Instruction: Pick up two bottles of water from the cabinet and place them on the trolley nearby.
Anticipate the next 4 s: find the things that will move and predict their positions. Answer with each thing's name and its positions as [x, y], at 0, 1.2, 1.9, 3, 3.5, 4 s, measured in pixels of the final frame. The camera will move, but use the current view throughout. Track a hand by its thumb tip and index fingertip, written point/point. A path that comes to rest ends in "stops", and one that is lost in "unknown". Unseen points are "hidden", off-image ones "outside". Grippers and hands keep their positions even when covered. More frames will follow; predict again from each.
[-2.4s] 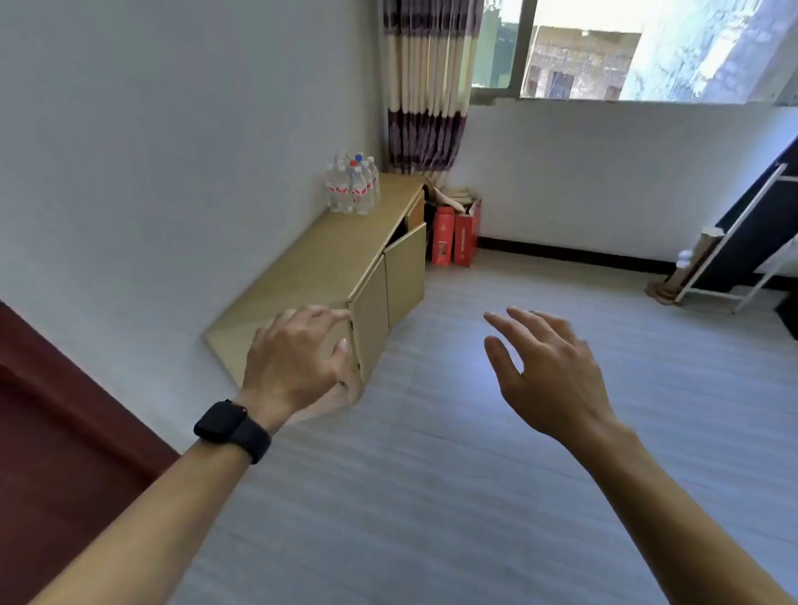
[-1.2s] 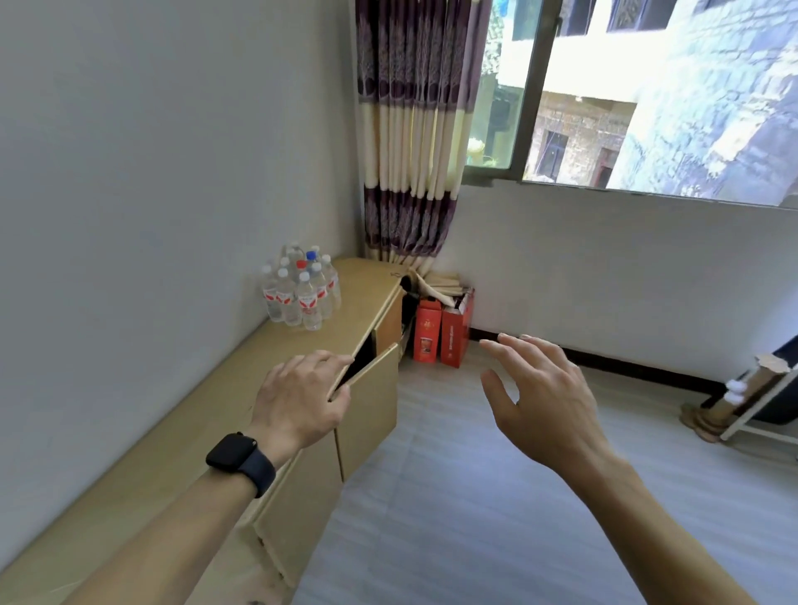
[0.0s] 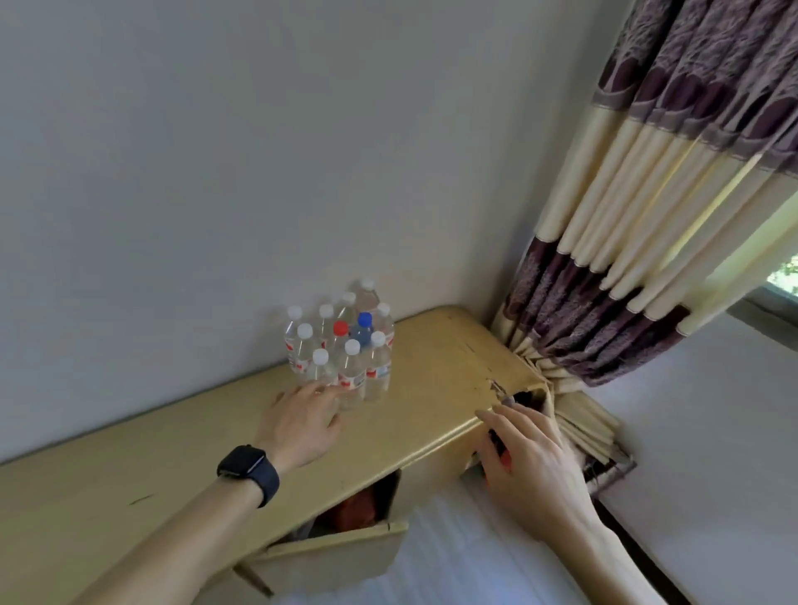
white-capped water bottle with red label: [322, 374] [326, 388] [393, 449] hidden hidden hidden
white-capped water bottle with red label: [352, 373] [354, 387] [434, 472] hidden hidden hidden
left hand: [340, 411]/[350, 387] [328, 370]/[314, 369] [419, 410]/[408, 392] unknown
right hand: [482, 439]/[478, 414] [337, 360]/[347, 350] [461, 419]/[475, 426] unknown

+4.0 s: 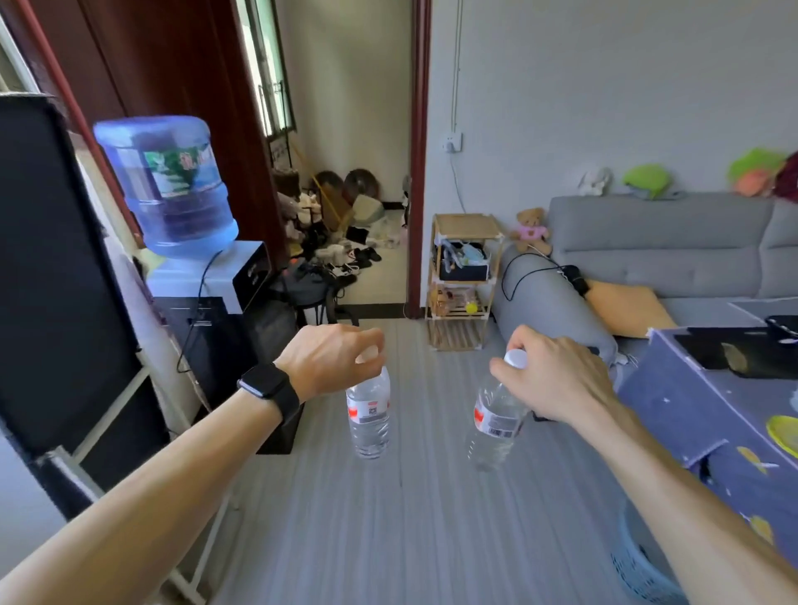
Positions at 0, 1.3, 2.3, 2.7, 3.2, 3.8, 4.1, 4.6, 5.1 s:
white-capped water bottle with red label: [369, 409] [465, 236] [469, 198] stops
white-capped water bottle with red label: [499, 415] [521, 231] [499, 192] [489, 193] stops
left hand: [386, 353]/[373, 348] [475, 208]/[469, 209] [474, 182]/[471, 183] [474, 177]/[471, 179] [477, 185]/[472, 184] stops
right hand: [499, 356]/[518, 355] [518, 207]/[528, 209] [501, 179]/[505, 180] [489, 180]/[490, 181] stops

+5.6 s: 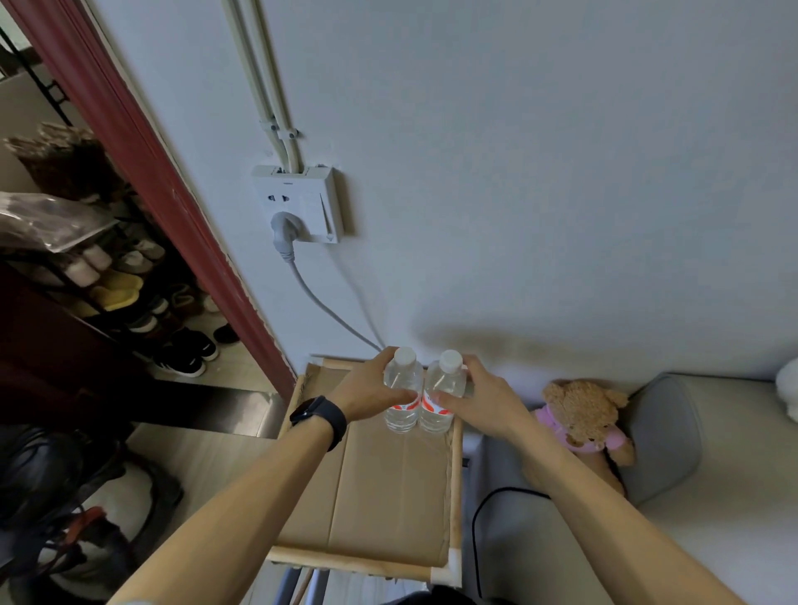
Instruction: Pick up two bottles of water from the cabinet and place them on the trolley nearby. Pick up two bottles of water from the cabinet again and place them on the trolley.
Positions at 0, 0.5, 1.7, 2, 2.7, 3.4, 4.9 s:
left hand: [417, 393]/[409, 354] [420, 392]/[407, 352] [305, 530]/[285, 489] outside unknown
right hand: [432, 393]/[449, 359] [429, 405]/[442, 363] [382, 500]/[383, 493] outside unknown

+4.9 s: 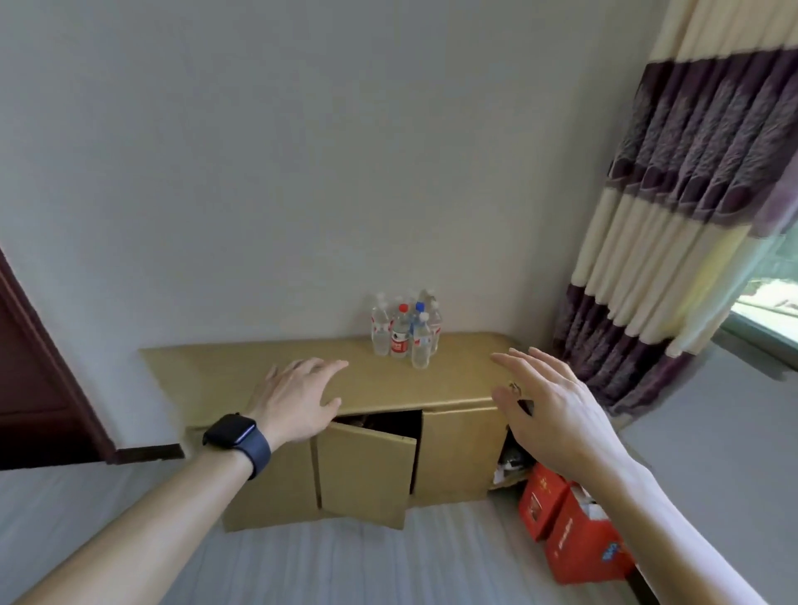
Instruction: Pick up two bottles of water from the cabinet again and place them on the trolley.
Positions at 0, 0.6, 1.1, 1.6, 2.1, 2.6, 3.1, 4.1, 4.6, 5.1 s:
white-capped water bottle with red and white label: [421, 342] [421, 342] [421, 342] [420, 342] [387, 357] [385, 363] [424, 375] hidden hidden hidden
white-capped water bottle with red label: [435, 327] [435, 327] [435, 327] [438, 334] [431, 356] [425, 360] [464, 385] hidden hidden hidden
left hand: [342, 395]/[347, 354] [389, 317]/[393, 305] [419, 312]/[418, 301] [425, 319]/[421, 315] [394, 327]/[387, 326] [392, 334]/[384, 331] [433, 344]/[432, 340] unknown
right hand: [498, 389]/[494, 355] [449, 310]/[449, 301] [436, 300]/[432, 288] [437, 310]/[444, 312] [430, 332]/[436, 333] [423, 333]/[436, 334] [473, 354]/[485, 364] unknown

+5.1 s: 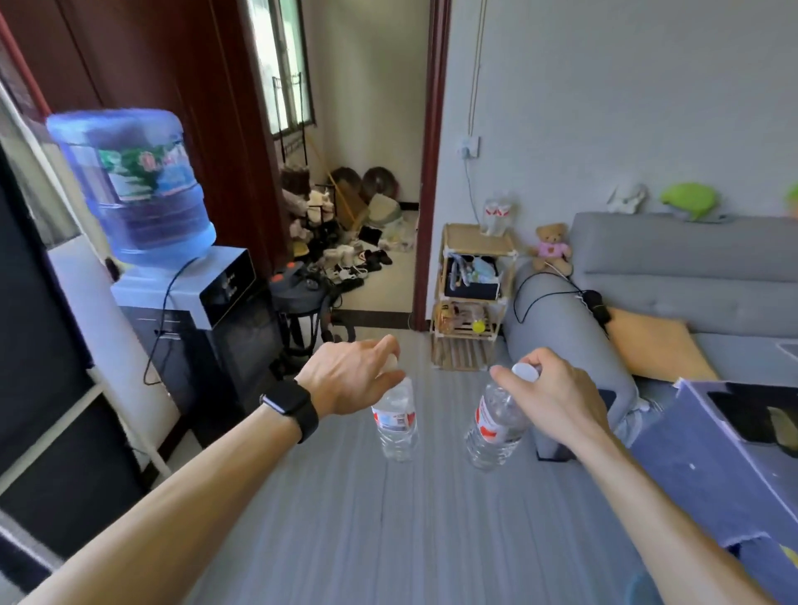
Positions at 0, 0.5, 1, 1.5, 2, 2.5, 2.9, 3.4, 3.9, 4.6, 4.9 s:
white-capped water bottle with red and white label: [395, 415] [396, 280] [443, 240] [463, 214] stops
white-capped water bottle with red label: [499, 422] [479, 279] [504, 241] [507, 212] [487, 201] [481, 205] stops
left hand: [403, 368]/[389, 354] [409, 247]/[402, 242] [451, 211]/[445, 210] [470, 191]/[463, 191] [469, 191]/[465, 191] [471, 193]/[468, 194] [469, 191]/[457, 193] [468, 193]/[464, 193] stops
right hand: [495, 364]/[521, 376] [481, 245]/[496, 254] [503, 212]/[515, 219] [509, 189]/[518, 196] [490, 189]/[495, 192] [480, 192]/[484, 196] [479, 192]/[487, 195] [478, 191]/[489, 196] [479, 191]/[483, 192] stops

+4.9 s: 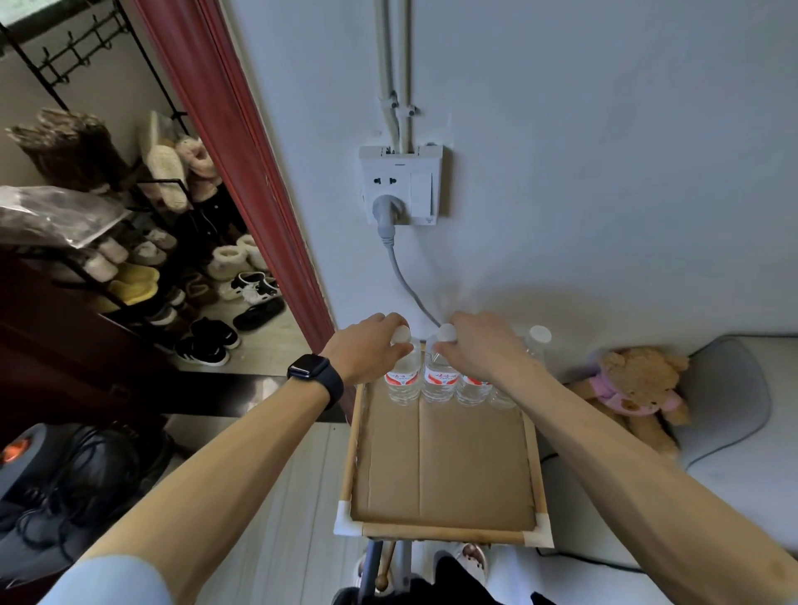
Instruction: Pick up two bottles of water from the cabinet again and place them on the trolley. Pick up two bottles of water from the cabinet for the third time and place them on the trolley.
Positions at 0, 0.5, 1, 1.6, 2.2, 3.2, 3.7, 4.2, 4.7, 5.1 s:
white-capped water bottle with red label: [530, 352] [530, 352] [530, 352] [530, 352] [518, 375] [522, 375] [527, 376] [538, 389] hidden hidden
white-capped water bottle with red and white label: [403, 369] [405, 371] [406, 371] [428, 388] [428, 388] [428, 388] [428, 388] [428, 388] hidden hidden
white-capped water bottle with red label: [440, 368] [441, 370] [442, 371] [450, 372] [460, 377] [462, 383] [463, 383] [468, 370] hidden hidden
left hand: [411, 339]/[404, 323] [410, 344]/[408, 324] [411, 345]/[409, 324] [461, 348]/[463, 310] [483, 347]/[484, 312] [502, 340]/[492, 319] [505, 343]/[492, 315] [428, 346]/[411, 317] outside unknown
right hand: [437, 338]/[457, 333] [441, 338]/[460, 333] [440, 336]/[456, 333] [536, 318]/[536, 301] [531, 333]/[556, 333] [526, 329]/[546, 334] [518, 330]/[540, 332] [517, 358]/[518, 357] outside unknown

